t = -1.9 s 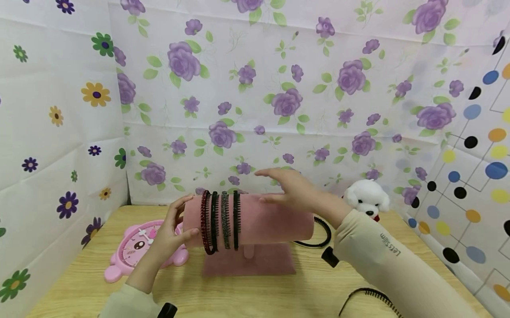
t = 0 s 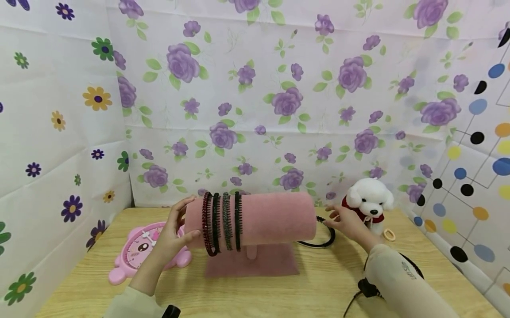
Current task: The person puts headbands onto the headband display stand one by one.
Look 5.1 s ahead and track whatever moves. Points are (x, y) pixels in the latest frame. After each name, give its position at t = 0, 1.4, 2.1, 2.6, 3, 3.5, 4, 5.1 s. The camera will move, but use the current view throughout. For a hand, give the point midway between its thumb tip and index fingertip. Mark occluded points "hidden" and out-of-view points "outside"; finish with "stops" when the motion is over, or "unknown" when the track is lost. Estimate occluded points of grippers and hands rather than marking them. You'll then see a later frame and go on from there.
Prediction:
thick black toothed headband: (327, 232) (324, 232) (325, 225) (329, 223) (331, 218) (327, 211) (318, 209) (302, 213)
right hand: (319, 214) (327, 231) (325, 219) (330, 212) (331, 208) (325, 206) (315, 208) (299, 209)

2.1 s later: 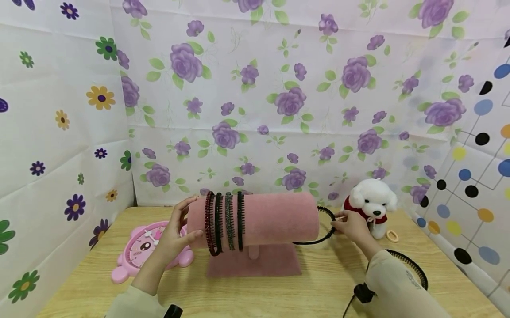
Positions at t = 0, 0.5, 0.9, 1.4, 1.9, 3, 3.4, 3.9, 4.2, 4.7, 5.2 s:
thick black toothed headband: (328, 225) (332, 224) (335, 218) (330, 212) (322, 209) (307, 213) (304, 214) (304, 215) (305, 216) (305, 216) (301, 217)
right hand: (328, 219) (333, 212) (334, 209) (327, 207) (318, 208) (302, 209) (299, 207) (300, 203) (296, 210) (296, 210) (292, 209)

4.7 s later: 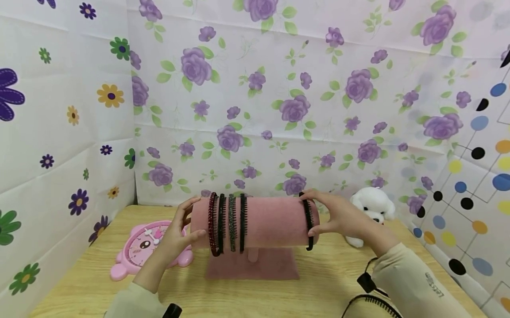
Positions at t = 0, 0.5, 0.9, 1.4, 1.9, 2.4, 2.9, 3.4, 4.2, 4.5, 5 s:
thick black toothed headband: (308, 219) (303, 220) (298, 221) (291, 221) (283, 221) (278, 222) (269, 223) stops
right hand: (299, 214) (294, 213) (288, 213) (281, 213) (273, 214) (268, 214) (261, 213) (259, 214) (293, 221) (307, 227) (329, 250)

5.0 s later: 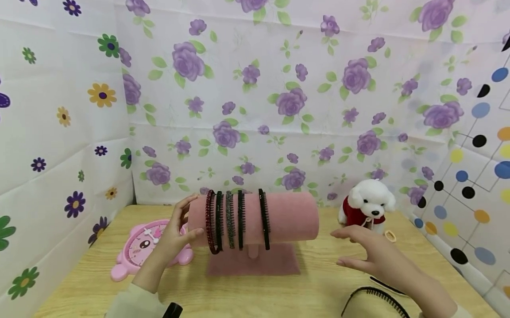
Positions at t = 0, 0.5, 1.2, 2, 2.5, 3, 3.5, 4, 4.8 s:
dark gray studded headband: (380, 296) (380, 296) (380, 296) (399, 303) (394, 295) (386, 288) (384, 280) (380, 268) (369, 229)
right hand: (328, 245) (353, 262) (376, 286) (381, 295) (379, 286) (375, 274) (369, 261) (366, 250) (351, 213)

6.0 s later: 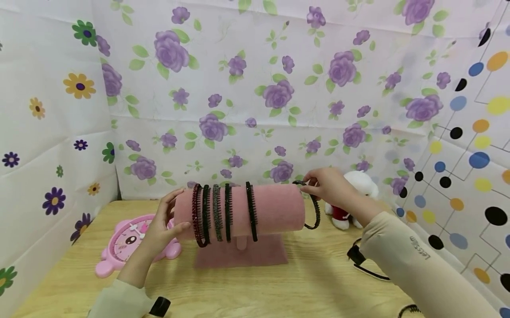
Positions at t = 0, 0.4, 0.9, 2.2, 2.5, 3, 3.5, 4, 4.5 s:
dark gray studded headband: (315, 203) (305, 204) (304, 205) (304, 206) (301, 206) (300, 206) (299, 204) (297, 207) (292, 208)
right hand: (298, 186) (291, 186) (289, 188) (287, 185) (286, 184) (284, 184) (286, 189) (286, 199) (283, 198)

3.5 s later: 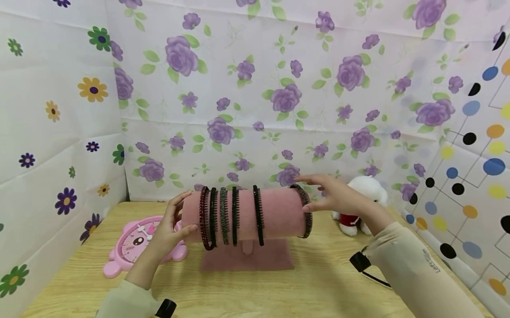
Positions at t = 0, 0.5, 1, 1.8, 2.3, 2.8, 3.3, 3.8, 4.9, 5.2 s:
dark gray studded headband: (306, 208) (304, 211) (299, 212) (285, 213) (279, 214) (273, 213) stops
right hand: (293, 192) (294, 203) (290, 202) (276, 204) (270, 205) (265, 205) (263, 205) (277, 198) (350, 216) (364, 225)

